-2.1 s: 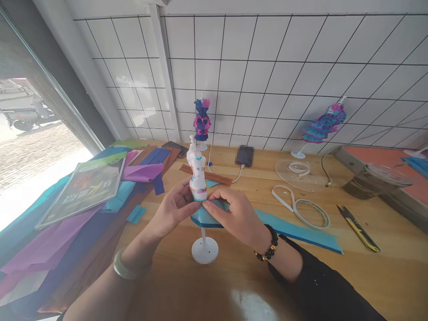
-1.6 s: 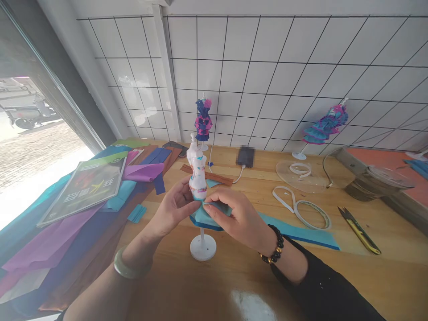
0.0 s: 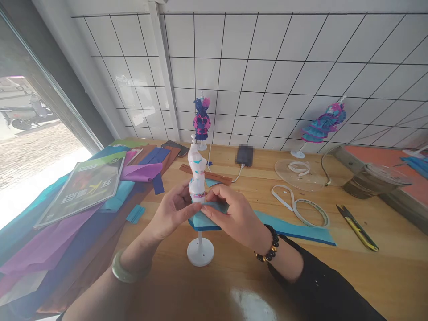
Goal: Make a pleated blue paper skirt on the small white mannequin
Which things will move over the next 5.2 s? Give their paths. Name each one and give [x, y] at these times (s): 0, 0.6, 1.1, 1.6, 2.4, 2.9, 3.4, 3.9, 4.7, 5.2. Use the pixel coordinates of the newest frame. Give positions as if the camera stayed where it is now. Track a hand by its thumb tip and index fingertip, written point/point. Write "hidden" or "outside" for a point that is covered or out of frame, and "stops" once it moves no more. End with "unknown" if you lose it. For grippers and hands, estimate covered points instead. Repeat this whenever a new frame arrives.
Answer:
long layered blue paper strip: [215, 218] [256, 218] [216, 215] [217, 220] [213, 219] [213, 219] [214, 221] stops
left hand: [202, 204]/[204, 186] [197, 196]/[194, 174] [195, 195]/[198, 180] [198, 201]/[202, 180] [199, 200]/[202, 176] [201, 203]/[205, 176] [197, 205]/[201, 176] [198, 207]/[201, 177] stops
right hand: [205, 207]/[207, 203] [202, 217]/[197, 220] [210, 214]/[203, 209] [206, 199]/[221, 213] [203, 205]/[206, 208] [204, 204]/[207, 207] [204, 207]/[206, 211] [204, 211]/[204, 216] [206, 210]/[202, 213] [205, 207]/[206, 210]

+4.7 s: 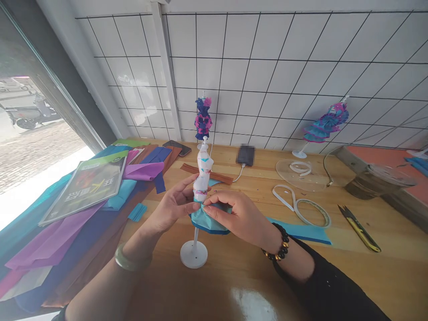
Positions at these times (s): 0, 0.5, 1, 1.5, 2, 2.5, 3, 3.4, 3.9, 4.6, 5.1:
long layered blue paper strip: [215, 223] [216, 221] [216, 221] [218, 207] [254, 218] [214, 212] [212, 217] [211, 220] [213, 215] stops
left hand: [199, 206]/[200, 175] [199, 207]/[200, 176] [199, 206]/[202, 177] [198, 194]/[200, 176] [199, 194]/[201, 180] [196, 192]/[198, 176] [200, 202]/[206, 182] [201, 203]/[206, 181] [203, 204]/[207, 180] [200, 200]/[203, 178] [202, 204]/[205, 181]
right hand: [207, 208]/[203, 212] [206, 206]/[207, 208] [206, 207]/[207, 207] [201, 210]/[205, 199] [200, 220]/[198, 223] [205, 215]/[201, 212] [207, 200]/[212, 213] [204, 206]/[209, 216] [207, 203]/[209, 212] [207, 204]/[209, 209] [208, 209]/[209, 209]

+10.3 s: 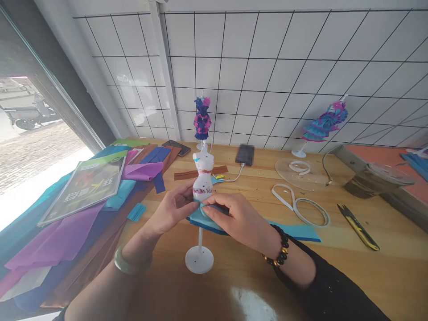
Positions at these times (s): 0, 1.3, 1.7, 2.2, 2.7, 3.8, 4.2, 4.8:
right hand: [207, 208]/[204, 215] [205, 205]/[208, 208] [205, 206]/[208, 207] [204, 206]/[211, 207] [205, 204]/[210, 204] [206, 205]/[210, 209] [206, 209]/[205, 214] [207, 206]/[206, 210]

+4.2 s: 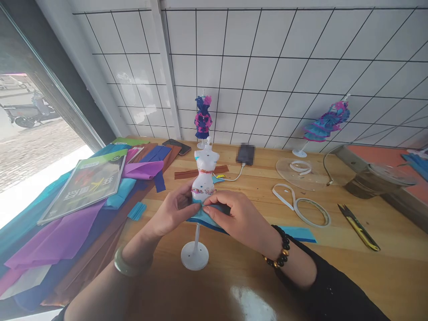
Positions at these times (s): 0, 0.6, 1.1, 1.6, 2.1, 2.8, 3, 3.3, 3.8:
long layered blue paper strip: [214, 220] [215, 218] [215, 218] [215, 217] [215, 214] [207, 200] [210, 199] [213, 198] [236, 205]
left hand: [204, 205]/[207, 182] [204, 207]/[209, 180] [205, 207]/[211, 182] [205, 208]/[211, 183] [204, 200]/[208, 186] [201, 192]/[204, 177] [199, 190]/[200, 174] [198, 190]/[199, 173] [203, 194]/[203, 176]
right hand: [207, 208]/[206, 213] [208, 205]/[207, 209] [209, 204]/[206, 209] [207, 205]/[213, 206] [207, 204]/[210, 205] [201, 212]/[200, 216] [199, 216]/[199, 220] [198, 220]/[198, 225] [197, 214]/[195, 218]

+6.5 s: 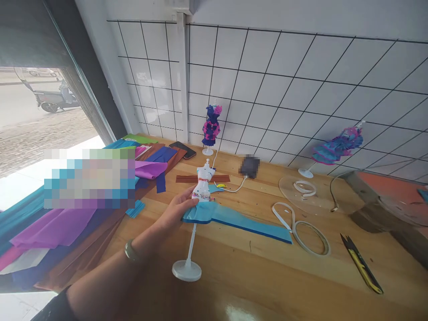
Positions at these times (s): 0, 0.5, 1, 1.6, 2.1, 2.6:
small white mannequin on stand: [202, 190] [193, 184] [203, 193] [197, 185] [195, 184] [200, 187]
long layered blue paper strip: [227, 216] [220, 210] [223, 213] [214, 209] [211, 215] [211, 216]
left hand: [202, 198]/[206, 183] [192, 193]/[195, 177] [200, 205]/[198, 178] [195, 197]/[196, 177] [193, 196]/[188, 179] [196, 196]/[196, 181]

